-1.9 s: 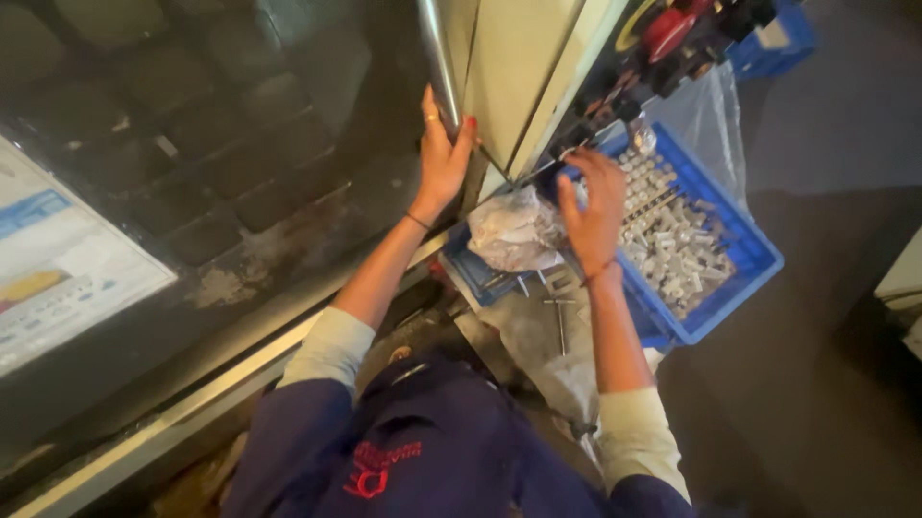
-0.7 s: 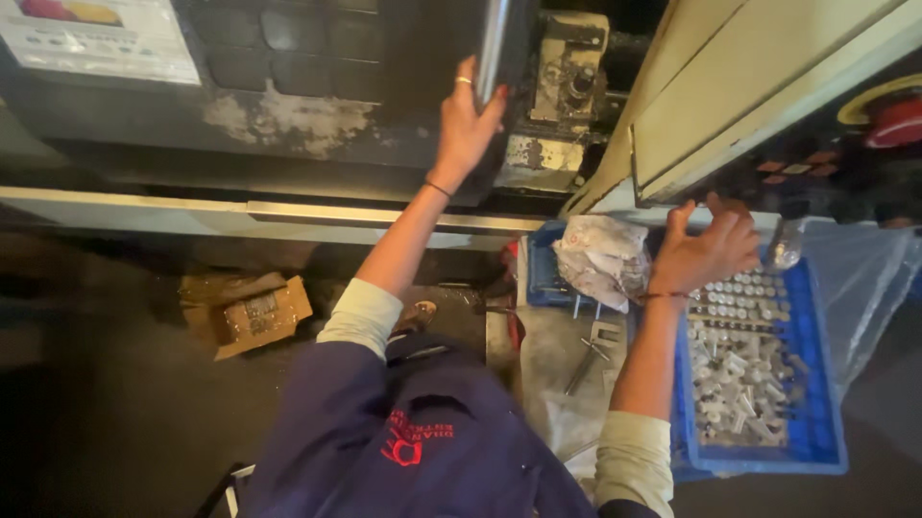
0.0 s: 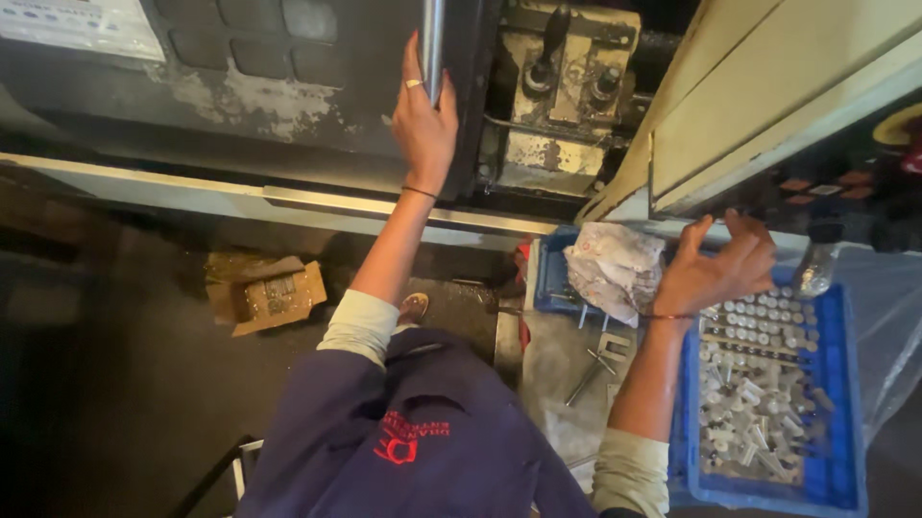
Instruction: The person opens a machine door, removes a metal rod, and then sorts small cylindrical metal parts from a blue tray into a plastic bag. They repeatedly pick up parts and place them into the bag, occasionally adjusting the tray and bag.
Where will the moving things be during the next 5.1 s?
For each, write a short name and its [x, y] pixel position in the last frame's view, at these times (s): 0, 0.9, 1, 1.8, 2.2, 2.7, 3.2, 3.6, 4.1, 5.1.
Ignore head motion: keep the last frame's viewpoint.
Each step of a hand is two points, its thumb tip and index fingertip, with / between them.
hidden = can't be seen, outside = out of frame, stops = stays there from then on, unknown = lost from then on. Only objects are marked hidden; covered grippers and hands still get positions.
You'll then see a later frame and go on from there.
sliding machine door with handle: [238, 75] [203, 40] [166, 38] [24, 26] [39, 62] stops
metal rod: hidden hidden hidden outside outside [322, 35] [495, 236] [557, 386] hidden hidden
metal rod: [585, 380] [585, 380] [585, 380] [585, 380] [585, 380] [585, 380] [585, 380] [596, 424] [534, 259] [389, 63]
small metal drive clamp: hidden hidden hidden outside outside [429, 176] [523, 301] [577, 374] hidden hidden
left hand: [445, 74]/[411, 35] [401, 78]/[369, 27] [359, 73]/[326, 21] [137, 27]/outside [363, 36]/[360, 37] [360, 47]/[355, 48] [462, 269]/[462, 281] [544, 409]/[544, 402] [532, 309]/[550, 302] [441, 94]/[424, 89]
right hand: [705, 222]/[730, 216] [697, 235]/[719, 234] [696, 231]/[716, 229] [696, 244]/[715, 245] [692, 259]/[702, 252] [685, 277]/[693, 271] [571, 385]/[585, 382] [583, 423]/[606, 406] [544, 292]/[555, 267] [512, 209]/[517, 187]

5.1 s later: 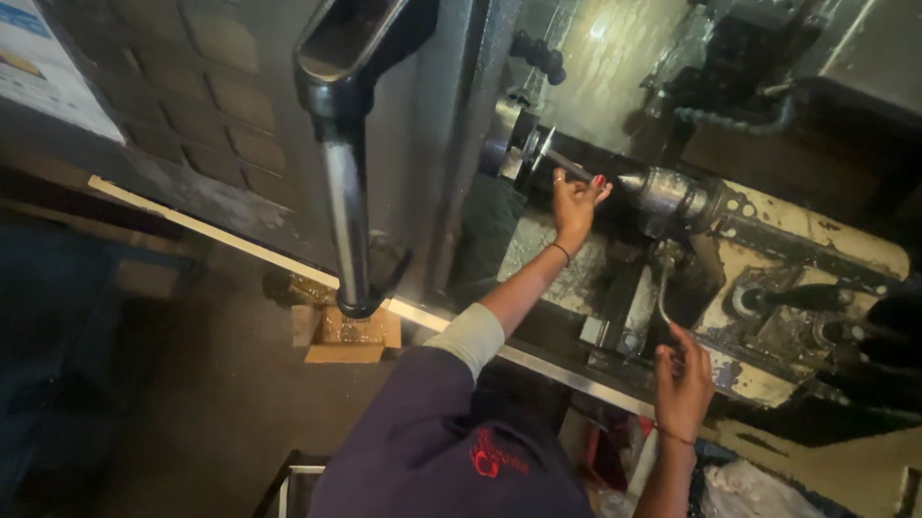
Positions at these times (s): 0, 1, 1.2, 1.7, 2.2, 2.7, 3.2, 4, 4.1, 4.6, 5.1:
sliding machine door with handle: [245, 129] [245, 129] [245, 129] [245, 129] [245, 129] [262, 98] [368, 147] [534, 211] [544, 213] [617, 307] [617, 307]
metal rod: hidden outside outside outside outside outside outside [645, 467] [643, 471] [669, 483] outside
metal rod: [573, 167] [562, 134] [567, 136] [570, 164] [680, 216] [680, 216] hidden hidden hidden hidden hidden
small metal drive clamp: hidden outside outside outside outside outside outside [664, 462] [661, 469] [659, 490] outside
left hand: [599, 178]/[578, 165] [559, 128]/[544, 119] [557, 128]/[541, 118] [550, 139]/[534, 129] [537, 143]/[511, 114] [365, 57]/[328, 25] [528, 136]/[532, 122] [771, 283]/[781, 263] [749, 299]/[764, 270] [633, 475]/[661, 467] outside
right hand: [661, 349]/[675, 326] [894, 497]/outside [874, 473]/outside [873, 479]/outside [846, 464]/outside [833, 428]/outside [806, 432]/[859, 440] [623, 446]/[674, 454] [623, 450]/[668, 459] [660, 494]/[654, 489] outside

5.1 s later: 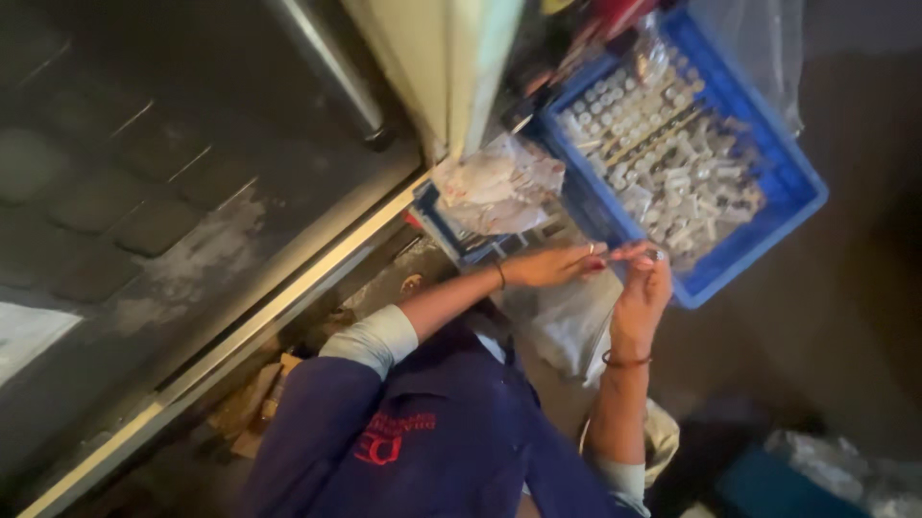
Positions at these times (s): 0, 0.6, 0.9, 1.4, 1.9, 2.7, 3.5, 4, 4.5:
metal rod: [628, 255] [849, 231] [862, 242] [869, 196] hidden hidden hidden hidden hidden
small metal drive clamp: [596, 263] hidden hidden hidden hidden [569, 236] stops
left hand: [595, 266]/[594, 266] [701, 242]/[726, 233] [744, 260]/[788, 240] [729, 244]/[733, 243] [738, 228]/[767, 212] [687, 103]/[681, 89] [719, 68]/[720, 64] [724, 83]/[722, 81] [721, 85]/[732, 64]
right hand: [650, 255]/[633, 257] [873, 222]/[866, 221] [889, 234]/[885, 231] [865, 196]/[873, 190] [831, 187]/[838, 189] [742, 112]/[756, 94] [753, 69]/[776, 66] [735, 114]/[735, 95] [729, 124]/[733, 105]

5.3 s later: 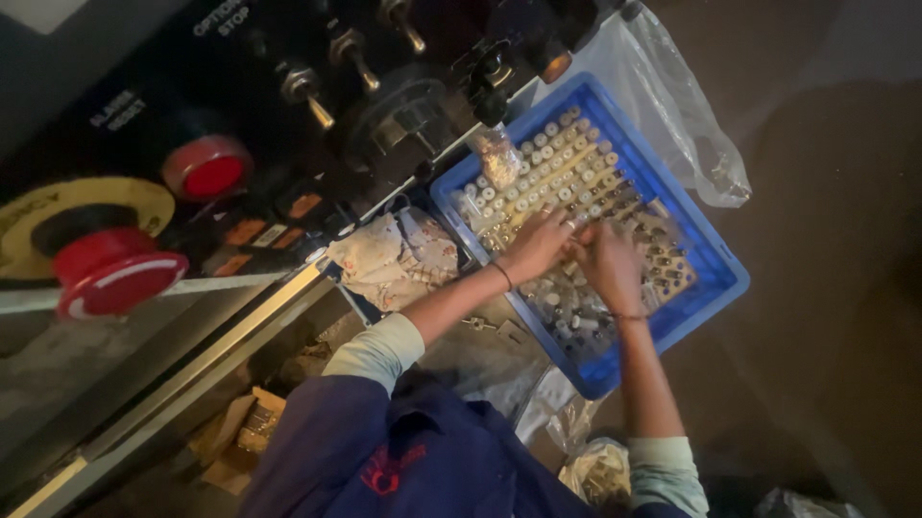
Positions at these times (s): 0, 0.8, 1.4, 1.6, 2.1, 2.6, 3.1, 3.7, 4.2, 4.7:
left hand: [567, 245]/[573, 230] [567, 220]/[568, 208] [553, 193]/[563, 191] [567, 195]/[568, 199] [585, 179]/[588, 190] [588, 189]/[592, 199] [611, 203]/[618, 183] [567, 196]/[576, 183] [557, 234]/[570, 216] [617, 206]/[626, 201]
right hand: [570, 248]/[586, 239] [574, 239]/[577, 222] [596, 207]/[592, 192] [599, 230]/[605, 211] [637, 209]/[648, 185] [630, 189]/[641, 174] [626, 187]/[639, 171] [622, 169]/[635, 174] [648, 235]/[658, 216] [646, 231]/[645, 210]

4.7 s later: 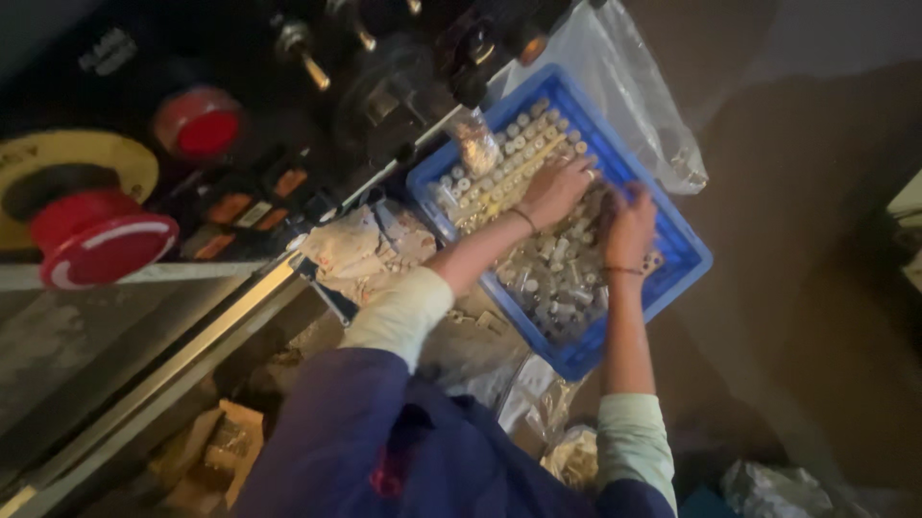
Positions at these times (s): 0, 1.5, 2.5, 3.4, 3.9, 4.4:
left hand: [583, 185]/[591, 180] [562, 185]/[565, 164] [591, 173]/[602, 161] [530, 199]/[537, 194] [533, 215]/[536, 213] [529, 232]/[533, 213]
right hand: [612, 209]/[609, 188] [617, 173]/[630, 173] [629, 191]/[636, 184] [577, 187]/[581, 190] [550, 234]/[553, 221] [543, 245]/[558, 226]

